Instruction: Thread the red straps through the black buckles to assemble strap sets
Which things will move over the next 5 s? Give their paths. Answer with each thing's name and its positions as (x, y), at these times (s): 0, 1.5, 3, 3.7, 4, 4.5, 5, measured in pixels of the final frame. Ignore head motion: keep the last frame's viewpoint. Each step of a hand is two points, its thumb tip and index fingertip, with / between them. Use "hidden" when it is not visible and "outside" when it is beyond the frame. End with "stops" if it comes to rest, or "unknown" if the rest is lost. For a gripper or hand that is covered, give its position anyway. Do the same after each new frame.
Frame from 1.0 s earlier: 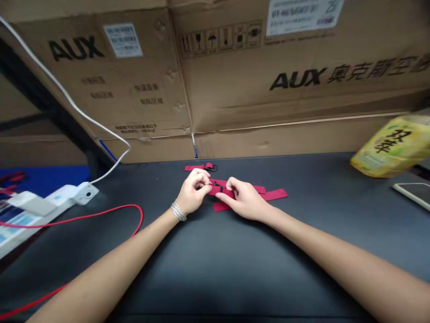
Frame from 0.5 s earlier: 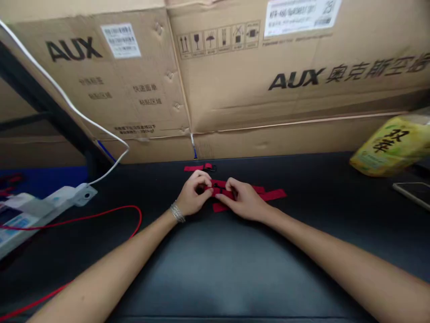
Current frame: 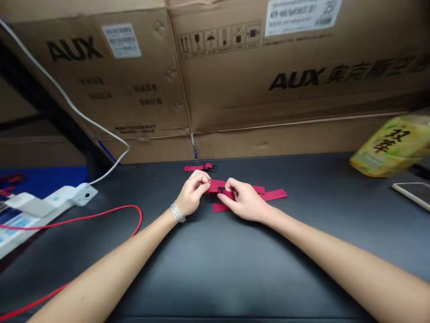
red strap with black buckle: (220, 190) (224, 181) (224, 178) (224, 178) (220, 179) (220, 183) (223, 186)
left hand: (208, 183)/(206, 189) (218, 193)/(215, 185) (217, 197)/(214, 182) (219, 194)/(215, 183) (218, 193)/(214, 179) (216, 194)/(218, 177) (219, 195)/(219, 180)
right hand: (220, 196)/(230, 196) (228, 182)/(229, 183) (229, 180)/(230, 181) (230, 180)/(230, 182) (227, 185)/(225, 184) (223, 191)/(220, 190) (220, 193)/(224, 193)

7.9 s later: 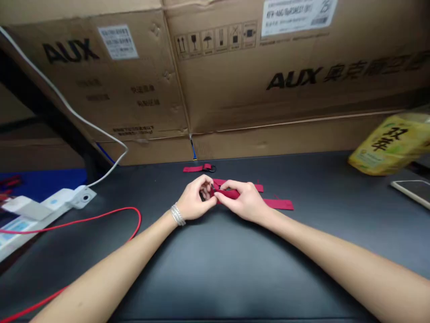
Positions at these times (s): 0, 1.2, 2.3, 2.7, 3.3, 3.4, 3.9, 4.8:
left hand: (216, 198)/(214, 188) (219, 198)/(216, 189) (217, 198)/(213, 189) (216, 197)/(213, 190) (218, 191)/(214, 191) (217, 191)/(213, 190) (215, 188)/(211, 189) (210, 182)/(205, 185)

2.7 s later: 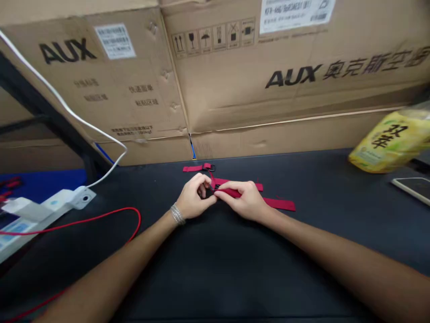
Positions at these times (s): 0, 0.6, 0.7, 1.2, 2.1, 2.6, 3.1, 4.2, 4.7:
red strap with black buckle: (224, 191) (225, 190) (225, 190) (223, 189) (220, 188) (220, 188) (220, 188) (224, 182) (223, 183)
left hand: (216, 196)/(212, 189) (217, 191)/(213, 190) (217, 190)/(213, 190) (214, 187)/(211, 188) (209, 182)/(205, 184) (209, 181)/(205, 182) (209, 179)/(205, 179) (215, 185)/(215, 183) (216, 189)/(220, 174)
right hand: (218, 193)/(216, 194) (220, 190)/(215, 193) (220, 190)/(215, 192) (220, 190)/(215, 193) (220, 190)/(216, 193) (220, 192)/(215, 194) (220, 193)/(215, 195) (227, 184)/(226, 171) (222, 188)/(218, 178)

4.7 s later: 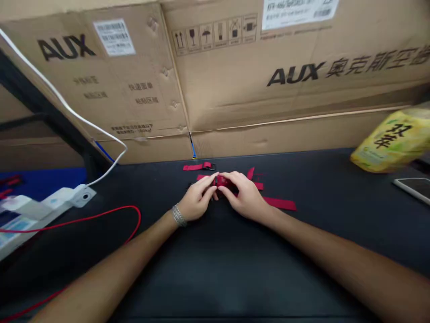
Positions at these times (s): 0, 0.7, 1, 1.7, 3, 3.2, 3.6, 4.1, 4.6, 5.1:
left hand: (216, 188)/(220, 173) (215, 188)/(221, 180) (216, 188)/(221, 181) (216, 186)/(216, 183) (220, 191)/(215, 182) (222, 193)/(215, 184) (220, 192)/(215, 184) (220, 190)/(216, 186) (221, 193)/(212, 188) (221, 196)/(212, 190)
right hand: (222, 187)/(218, 177) (224, 187)/(222, 184) (225, 186)/(221, 187) (224, 187)/(221, 186) (226, 188)/(224, 190) (225, 190)/(223, 191) (225, 190)/(223, 191) (224, 189)/(222, 191) stops

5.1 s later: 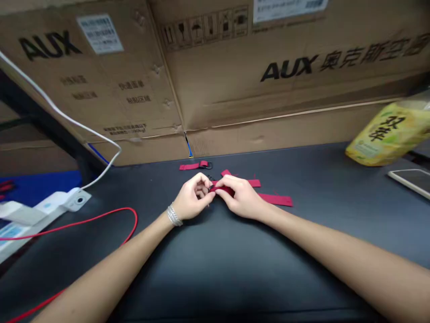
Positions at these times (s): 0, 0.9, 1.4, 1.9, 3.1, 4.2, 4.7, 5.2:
red strap with black buckle: (218, 187) (217, 190) (218, 190) (218, 190) (215, 186) (214, 179) stops
left hand: (217, 194)/(208, 189) (213, 199)/(211, 197) (213, 199)/(213, 200) (213, 198)/(214, 199) (213, 190)/(212, 190) (211, 193)/(215, 191) stops

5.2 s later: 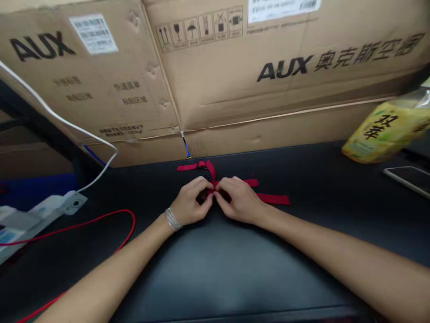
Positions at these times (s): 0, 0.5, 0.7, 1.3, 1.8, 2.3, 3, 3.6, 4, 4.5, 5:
left hand: (211, 195)/(214, 194) (211, 194)/(213, 193) (211, 193)/(214, 192) (212, 191)/(211, 191) (214, 190)/(212, 190) (214, 188)/(212, 187) (216, 187)/(211, 185) (215, 187)/(211, 186) (215, 188)/(212, 178) (215, 189)/(211, 180) (216, 190)/(211, 183)
right hand: (217, 194)/(218, 197) (217, 193)/(217, 196) (217, 191)/(218, 193) (218, 190)/(213, 187) (220, 188)/(216, 180) (220, 189)/(216, 181) (220, 189)/(215, 177) (218, 189)/(217, 174) (219, 188)/(215, 174) (218, 189)/(216, 176) (215, 190)/(218, 179)

